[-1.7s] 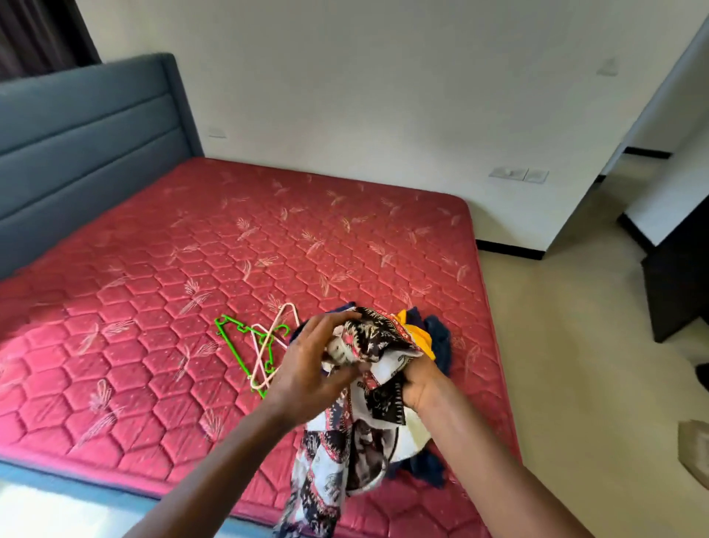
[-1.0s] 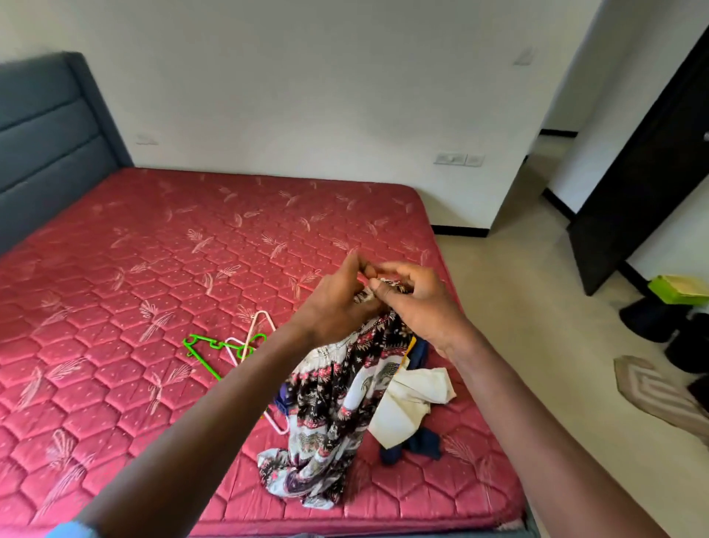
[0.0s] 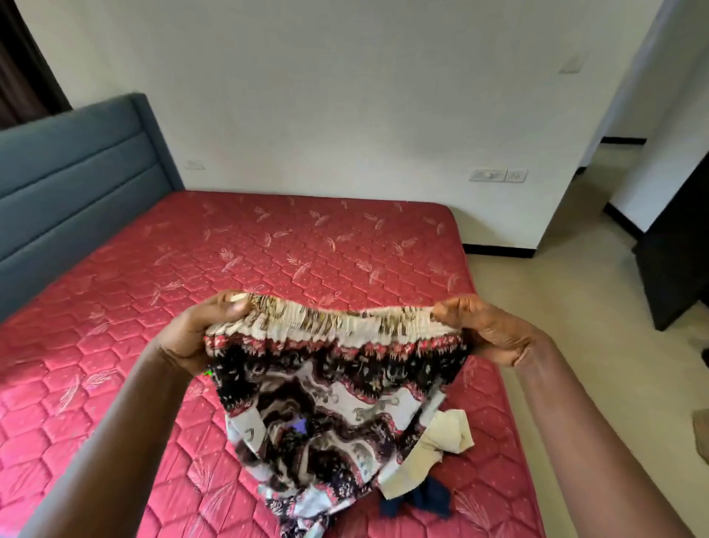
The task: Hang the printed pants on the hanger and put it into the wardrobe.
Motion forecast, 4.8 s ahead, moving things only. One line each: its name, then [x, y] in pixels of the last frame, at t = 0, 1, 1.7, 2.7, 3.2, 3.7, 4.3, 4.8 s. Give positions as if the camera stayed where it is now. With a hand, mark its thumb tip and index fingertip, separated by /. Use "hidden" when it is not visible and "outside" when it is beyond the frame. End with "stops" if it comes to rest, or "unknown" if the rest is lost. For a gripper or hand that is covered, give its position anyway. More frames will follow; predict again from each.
elephant-print pants: [332, 405] [378, 484] [382, 466] [359, 451] [388, 430] [334, 299] [371, 397] [297, 393]
left hand: [264, 316]/[272, 325] [411, 413]/[424, 400] [437, 397]/[411, 389] [317, 428]/[326, 423] [346, 442]/[350, 438] [230, 230]/[228, 226] [265, 422]/[266, 419] [173, 391]/[166, 389]
right hand: [425, 322]/[421, 330] [412, 396]/[404, 395] [480, 392]/[462, 388] [422, 368]/[414, 364] [457, 359]/[443, 354] [453, 275]/[440, 271] [450, 339]/[437, 345] [322, 298]/[326, 318]

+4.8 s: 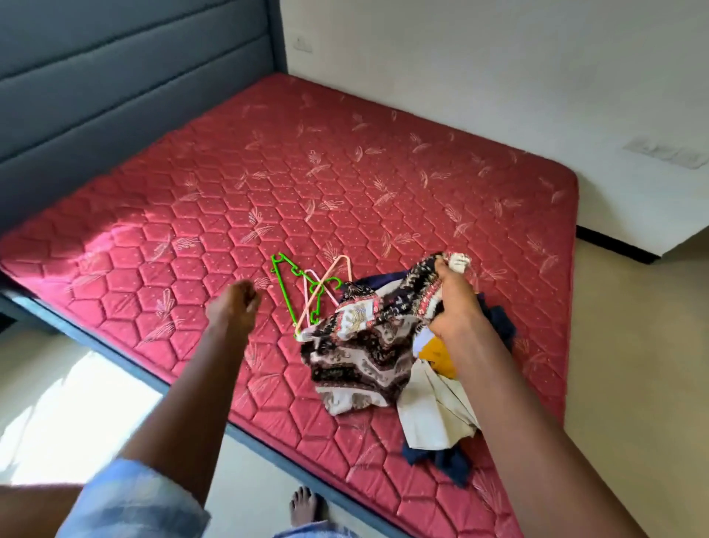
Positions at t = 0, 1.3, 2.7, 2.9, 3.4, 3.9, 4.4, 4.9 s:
elephant-print pants: [371, 338] [326, 276] [334, 393] [330, 385] [317, 383] [312, 389] [312, 385] [315, 392]
left hand: [252, 288]/[247, 284] [266, 310]/[275, 298] [325, 466]/[323, 468] [326, 461]/[324, 466] [299, 415]/[300, 422] [279, 431]/[284, 436] [291, 420]/[287, 426] [292, 418]/[288, 426]
right hand: [432, 250]/[424, 271] [393, 193]/[393, 206] [474, 454]/[476, 452] [451, 425]/[453, 417] [359, 366]/[363, 356] [363, 359]/[368, 359] [352, 380]/[351, 373] [350, 369]/[351, 367]

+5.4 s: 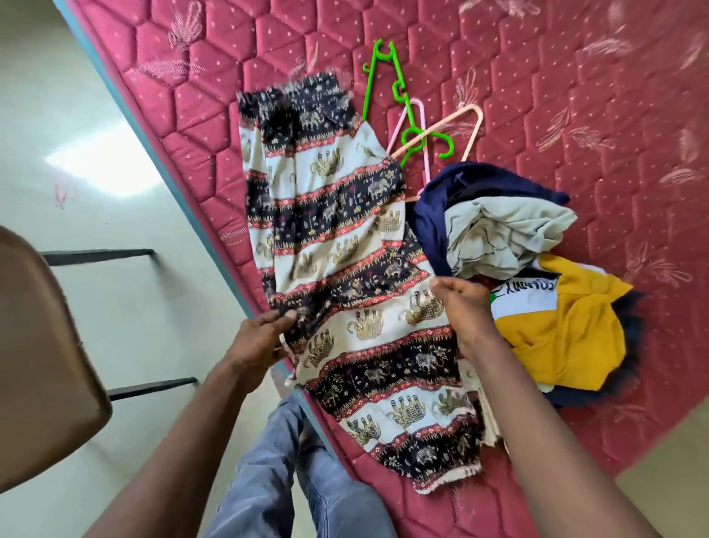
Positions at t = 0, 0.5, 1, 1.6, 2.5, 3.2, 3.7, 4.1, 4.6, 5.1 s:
elephant-print pants: [349, 283] [384, 268] [421, 286] [451, 259] [372, 302] [304, 203] [392, 290] [393, 279] stops
peach plastic hanger: [443, 142] [443, 142] [443, 142] [443, 142] [443, 142] [443, 142] [443, 142] [436, 150] [434, 145] [384, 71]
left hand: [295, 317]/[302, 315] [105, 266]/[52, 205] unknown
right hand: [432, 284]/[429, 280] [674, 310]/[702, 286] outside outside outside [485, 356]/[528, 413] [487, 375]/[476, 382] [401, 277]/[433, 249] [382, 258]/[413, 237] [380, 260]/[412, 236]

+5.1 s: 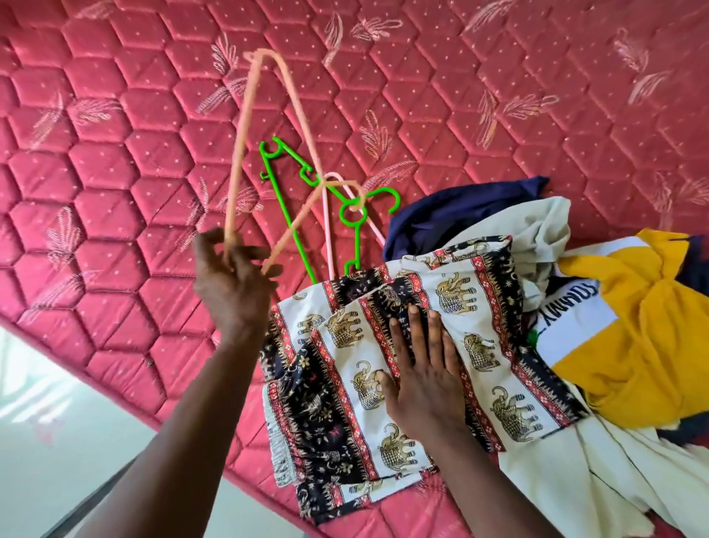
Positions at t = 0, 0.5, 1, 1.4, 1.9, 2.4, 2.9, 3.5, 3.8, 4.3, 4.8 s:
elephant-print pants: [410, 366] [410, 350] [412, 348] [412, 349] [411, 352] [408, 348] [401, 343] [395, 346] [392, 344] [401, 349] outside
peach plastic hanger: [277, 172] [215, 376] [225, 503] [267, 494] [347, 466] [388, 430] [442, 404] [517, 354] [552, 318] [654, 313] hidden
left hand: [231, 241]/[230, 243] [229, 454]/[232, 449] outside outside/[291, 536] [345, 492]/[323, 490] [301, 406]/[295, 413] [303, 412]/[302, 437] [400, 393]/[360, 351] [397, 395]/[362, 352] [399, 394]/[363, 351] [537, 533]/[597, 405]
right hand: [384, 368]/[404, 321] [359, 400]/[359, 378] [304, 451]/[308, 414] [343, 426]/[350, 404] [388, 428]/[364, 431] [408, 423]/[398, 409] [459, 400]/[454, 387] [532, 365]/[523, 361] [569, 336]/[557, 330] [666, 335]/[658, 325] unknown

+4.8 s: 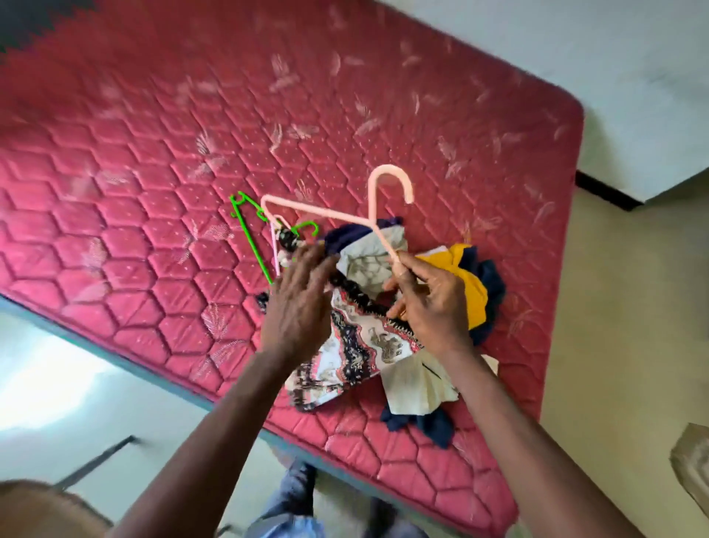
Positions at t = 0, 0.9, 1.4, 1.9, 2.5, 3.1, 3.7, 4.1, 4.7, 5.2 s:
elephant-print pants: [349, 338] outside hidden hidden hidden hidden hidden hidden hidden hidden

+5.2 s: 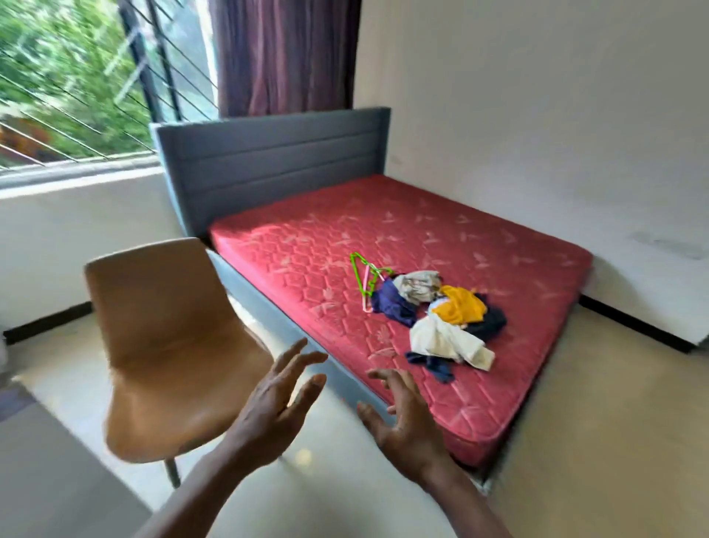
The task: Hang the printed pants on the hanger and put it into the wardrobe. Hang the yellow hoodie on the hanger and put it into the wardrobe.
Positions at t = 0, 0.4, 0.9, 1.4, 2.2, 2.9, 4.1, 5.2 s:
yellow hoodie: [459, 305] [459, 305] [459, 305] [459, 305] [462, 298] [464, 239] [395, 213] [419, 245]
left hand: [321, 376]/[328, 356] [366, 330]/[365, 333] [391, 321]/[383, 310] [406, 320]/[401, 314] [443, 310]/[436, 320] [449, 244]/[457, 243] [390, 187]/[389, 192] [375, 266]/[366, 263]
right hand: [359, 404]/[365, 373] [398, 363]/[405, 352] [410, 334]/[415, 329] [426, 327]/[432, 327] [464, 312]/[465, 314] [470, 240]/[473, 233] [411, 190]/[410, 185] [464, 215]/[478, 200]

